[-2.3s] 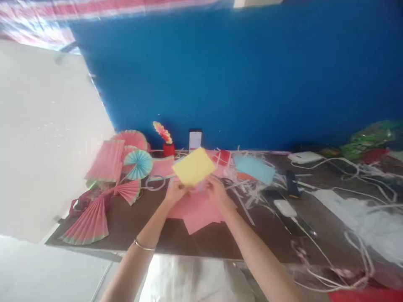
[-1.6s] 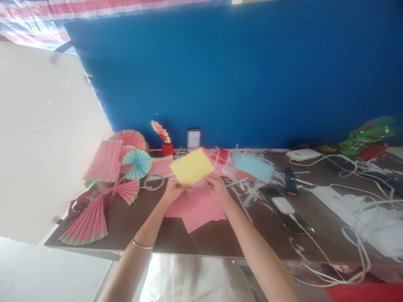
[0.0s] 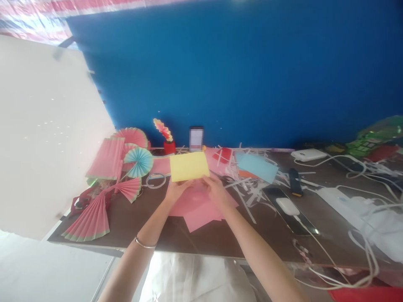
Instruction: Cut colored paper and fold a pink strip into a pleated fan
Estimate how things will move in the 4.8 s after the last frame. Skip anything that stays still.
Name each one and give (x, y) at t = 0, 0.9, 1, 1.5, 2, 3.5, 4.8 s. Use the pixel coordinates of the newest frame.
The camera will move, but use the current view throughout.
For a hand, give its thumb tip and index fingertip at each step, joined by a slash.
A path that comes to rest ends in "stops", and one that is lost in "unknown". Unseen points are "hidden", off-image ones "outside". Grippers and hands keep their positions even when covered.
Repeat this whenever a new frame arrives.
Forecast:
yellow paper sheet: (190, 166) (195, 171) (195, 172) (193, 175) (200, 198) (195, 199) (195, 175)
left hand: (191, 180)/(192, 177) (182, 174)/(185, 175) (180, 173)/(183, 175) (180, 174)/(180, 172) (189, 184)/(187, 175) (187, 186)/(191, 187) (192, 180)/(192, 185)
right hand: (204, 175)/(201, 176) (202, 177)/(204, 183) (202, 177)/(204, 182) (208, 174)/(207, 171) (207, 177)/(207, 169) (207, 182)/(206, 188) (199, 180)/(198, 184)

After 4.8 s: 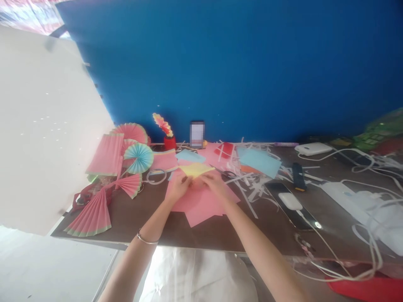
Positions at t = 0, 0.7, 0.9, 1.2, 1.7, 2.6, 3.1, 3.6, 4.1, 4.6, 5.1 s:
yellow paper sheet: (196, 170) (198, 172) (197, 174) (196, 174) (195, 174) (196, 169) (194, 166) (195, 164) (192, 179) (191, 179) (193, 182)
left hand: (193, 176)/(193, 181) (192, 180)/(194, 177) (188, 178)/(192, 177) (179, 173)/(183, 173) (183, 176)/(187, 176) (190, 185)/(199, 183) (194, 188)/(205, 184) (193, 190)/(205, 182) (186, 174)/(180, 166) (185, 173)/(179, 168) (187, 175)/(183, 170)
right hand: (201, 175)/(200, 180) (200, 181)/(194, 181) (202, 179)/(200, 183) (214, 175)/(210, 178) (204, 178)/(199, 181) (201, 173)/(198, 175) (202, 175)/(202, 172) (207, 171)/(203, 169) (201, 175)/(204, 168) (208, 172)/(204, 171) (206, 171)/(204, 174)

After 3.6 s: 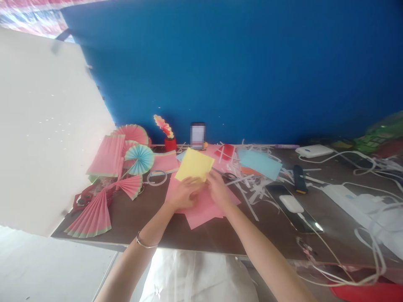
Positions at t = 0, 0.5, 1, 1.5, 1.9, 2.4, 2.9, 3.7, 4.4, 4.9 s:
yellow paper sheet: (195, 166) (192, 180) (192, 181) (193, 184) (191, 183) (188, 177) (183, 174) (171, 170) (178, 171) (176, 168)
black-handled scissors: (225, 175) (225, 175) (225, 175) (225, 175) (225, 175) (225, 175) (225, 175) (225, 175) (217, 174) (210, 174)
left hand: (194, 192)/(205, 184) (186, 175)/(181, 167) (185, 174)/(180, 169) (188, 177)/(183, 171) (186, 176)/(182, 171) (180, 172)/(173, 166) (174, 169)/(165, 163) (164, 168)/(158, 165) (168, 171)/(165, 165) (167, 167)/(162, 163)
right hand: (207, 173)/(203, 171) (202, 177)/(204, 170) (208, 174)/(204, 172) (207, 173)/(205, 176) (205, 174)/(205, 176) (201, 179)/(203, 177) (201, 178)/(201, 175) (250, 180)/(248, 183) unknown

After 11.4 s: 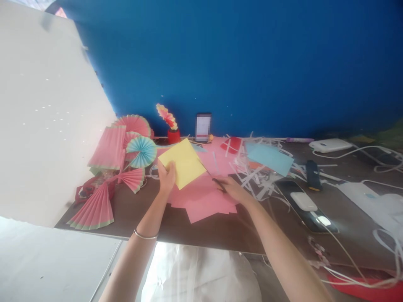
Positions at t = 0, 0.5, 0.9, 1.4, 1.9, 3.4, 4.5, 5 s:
left hand: (173, 161)/(166, 155) (174, 161)/(168, 157) (174, 161)/(168, 157) (176, 162)/(169, 156) (176, 162)/(169, 155) (178, 163)/(172, 158) stops

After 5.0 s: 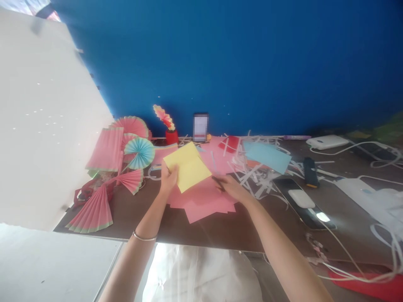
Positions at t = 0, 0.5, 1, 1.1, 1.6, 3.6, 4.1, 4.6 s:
yellow paper sheet: (188, 166) (188, 167) (189, 167) (189, 168) (190, 168) (200, 178) (200, 178) (196, 174)
left hand: (177, 164)/(172, 158) (178, 165)/(172, 159) (179, 165)/(173, 159) (178, 165)/(173, 159) (179, 166)/(175, 159) (189, 171)/(187, 164) (189, 172)/(187, 163) (186, 169)/(182, 161)
right hand: (213, 177)/(222, 188) (214, 176)/(222, 188) (213, 179)/(220, 189) (214, 179)/(220, 188) (215, 180)/(221, 188) (217, 173)/(207, 178) unknown

